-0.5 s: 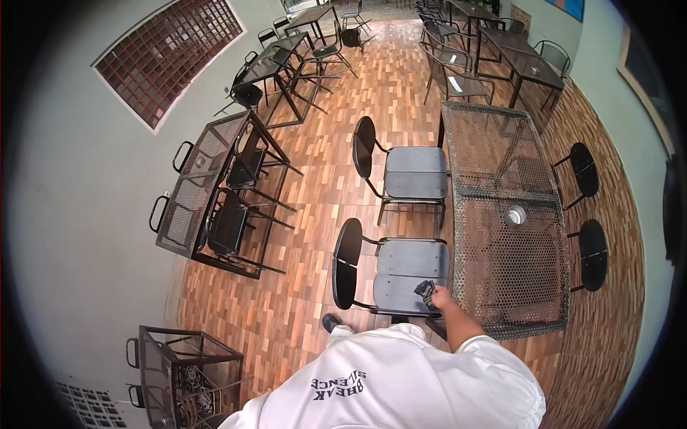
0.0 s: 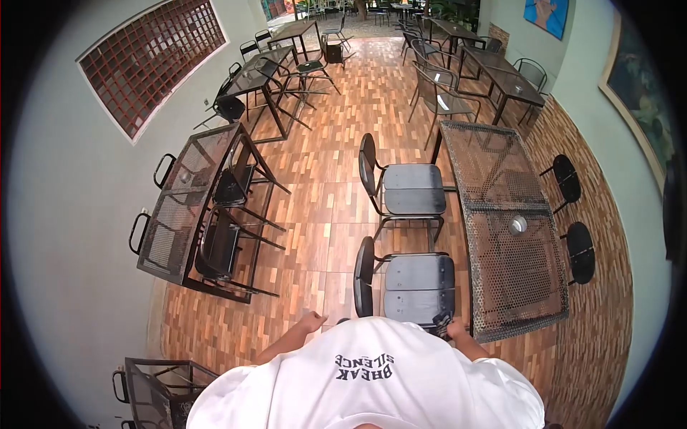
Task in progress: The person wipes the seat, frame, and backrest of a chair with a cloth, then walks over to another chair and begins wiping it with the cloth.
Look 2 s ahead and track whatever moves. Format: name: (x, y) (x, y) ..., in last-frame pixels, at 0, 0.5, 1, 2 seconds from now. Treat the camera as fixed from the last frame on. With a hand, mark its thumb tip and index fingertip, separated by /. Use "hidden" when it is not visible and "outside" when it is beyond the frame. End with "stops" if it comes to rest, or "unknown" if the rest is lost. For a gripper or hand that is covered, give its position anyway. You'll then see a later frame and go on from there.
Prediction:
dark patterned cloth: (441, 324) (394, 337) (431, 345) (447, 291)
left hand: (328, 316)/(318, 319) (364, 268)/(358, 251) (367, 261)/(356, 254) (365, 261)/(357, 254)
right hand: (446, 324)/(444, 319) (398, 348)/(400, 342) (430, 351)/(432, 347) (438, 292)/(457, 288)

